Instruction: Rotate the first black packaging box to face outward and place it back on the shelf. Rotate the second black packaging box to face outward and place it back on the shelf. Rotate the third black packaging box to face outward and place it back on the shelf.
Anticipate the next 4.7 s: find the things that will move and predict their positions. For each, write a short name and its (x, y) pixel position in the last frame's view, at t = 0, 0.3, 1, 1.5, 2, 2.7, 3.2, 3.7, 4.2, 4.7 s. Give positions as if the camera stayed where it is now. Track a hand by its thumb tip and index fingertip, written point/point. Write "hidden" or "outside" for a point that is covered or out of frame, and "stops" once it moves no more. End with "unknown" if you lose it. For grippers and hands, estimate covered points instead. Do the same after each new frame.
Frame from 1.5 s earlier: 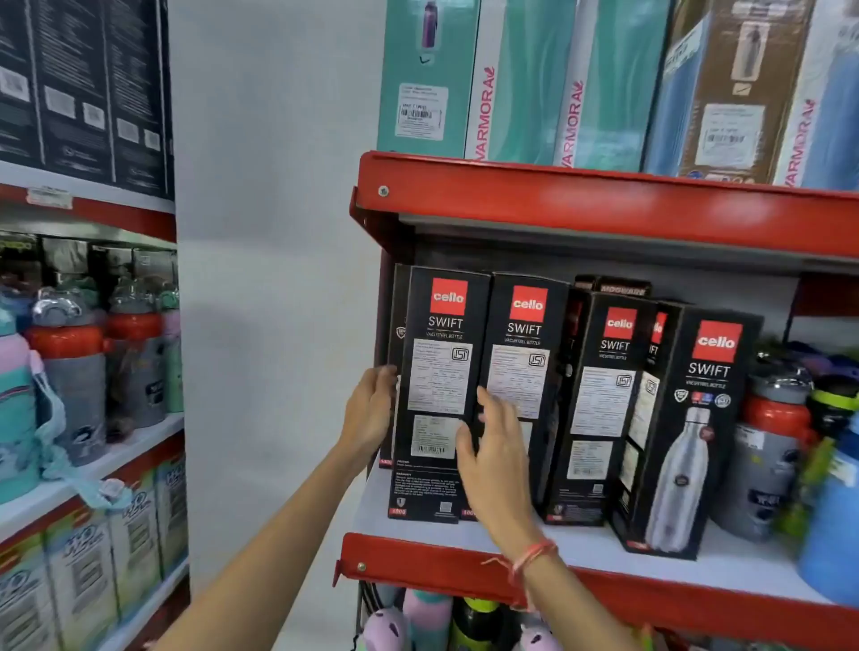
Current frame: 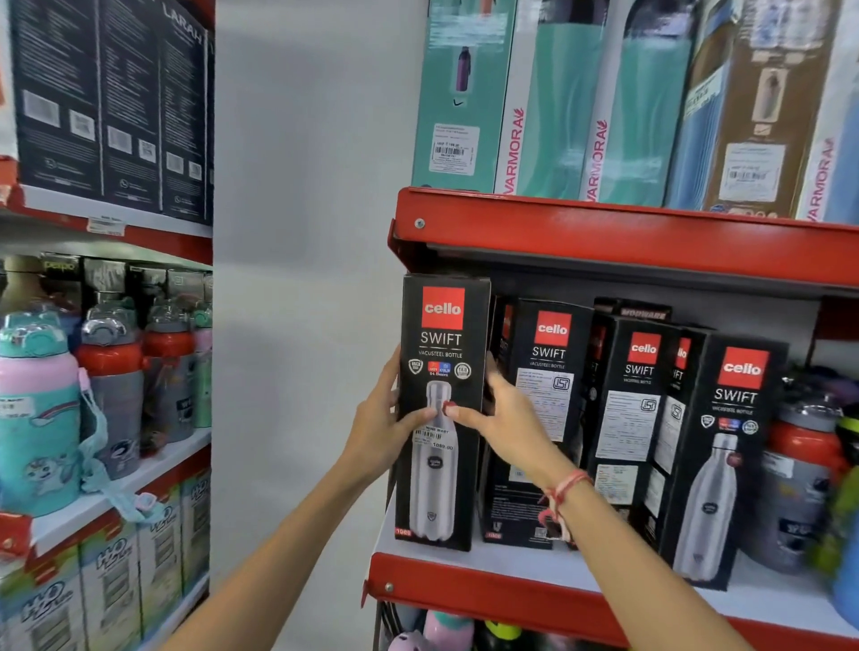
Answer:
black Cello Swift bottle box: (540, 413) (540, 413) (547, 421) (582, 442) (559, 433) (536, 425) stops
black Cello Swift bottle box: (628, 427) (628, 427) (628, 427) (628, 427) (628, 427) (628, 427) (623, 429) (649, 439) (656, 441) (625, 442)
left hand: (434, 409)/(406, 343) (432, 409)/(408, 349) (477, 401)/(471, 372) (560, 449)/(544, 393) (564, 427)/(526, 365) (513, 429)/(488, 378) (554, 447)/(556, 418) (589, 452)/(566, 412) (651, 462)/(625, 382) (597, 442)/(584, 389)
right hand: (442, 408)/(463, 355) (446, 406)/(482, 357) (500, 417)/(591, 391) (592, 478)/(647, 394) (584, 416)/(597, 342) (571, 412)/(582, 370) (573, 427)/(657, 404) (609, 445)/(702, 403) (681, 461)/(692, 368) (637, 441)/(663, 369)

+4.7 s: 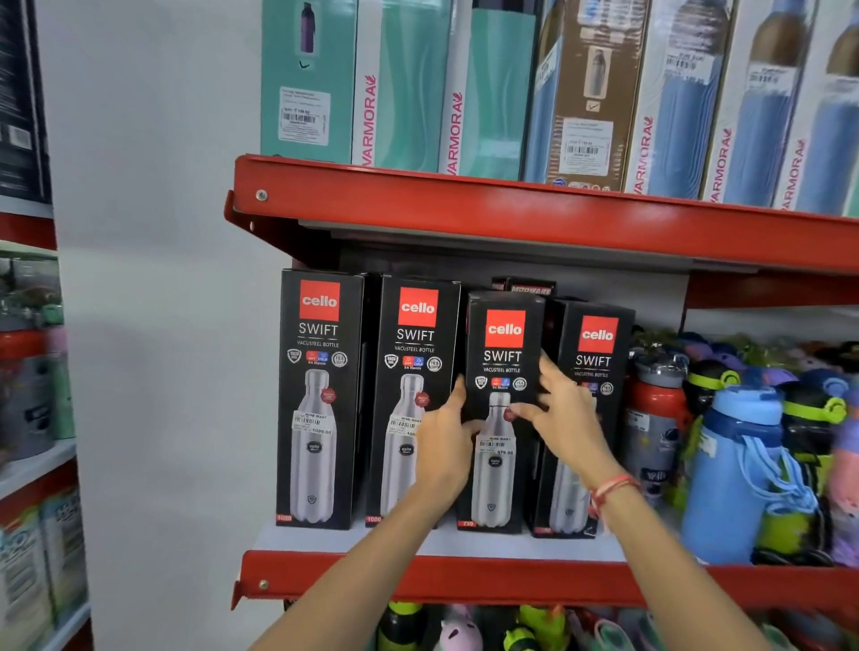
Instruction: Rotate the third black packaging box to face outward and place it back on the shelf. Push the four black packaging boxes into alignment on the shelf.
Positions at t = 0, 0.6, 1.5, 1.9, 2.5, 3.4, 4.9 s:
left hand: (473, 414)/(462, 364) (466, 419)/(456, 385) (220, 479)/(255, 439) (220, 490)/(247, 447) (392, 468)/(363, 446) (393, 522)/(369, 473) (524, 552)/(472, 496)
right hand: (509, 410)/(532, 340) (504, 416)/(530, 372) (307, 495)/(351, 443) (301, 515)/(351, 450) (430, 469)/(452, 436) (433, 528)/(449, 476) (537, 518)/(543, 475)

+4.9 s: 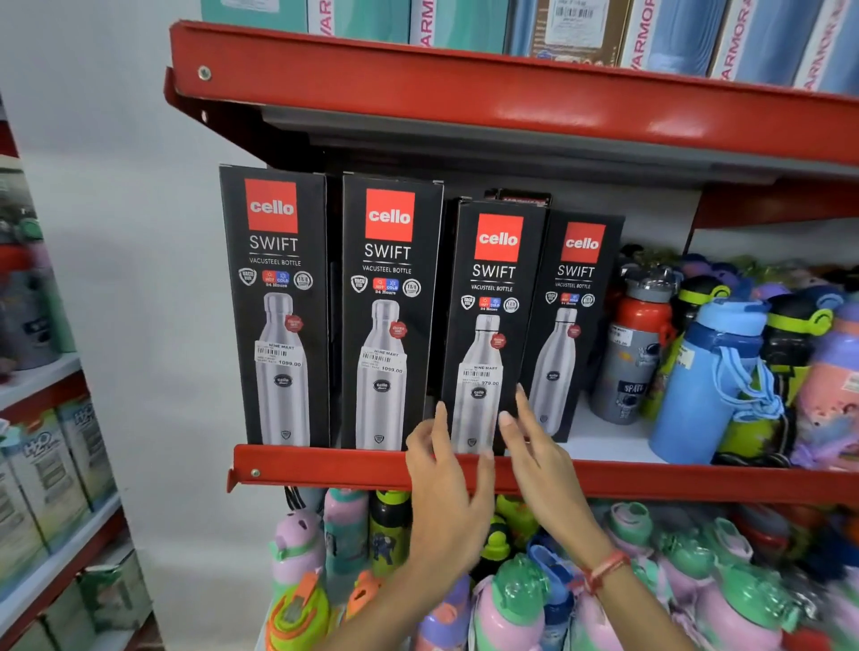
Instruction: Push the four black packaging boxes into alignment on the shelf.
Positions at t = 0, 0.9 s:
left hand: (487, 445)/(443, 397) (552, 415)/(525, 392)
right hand: (503, 417)/(516, 381) (603, 407)/(612, 369)

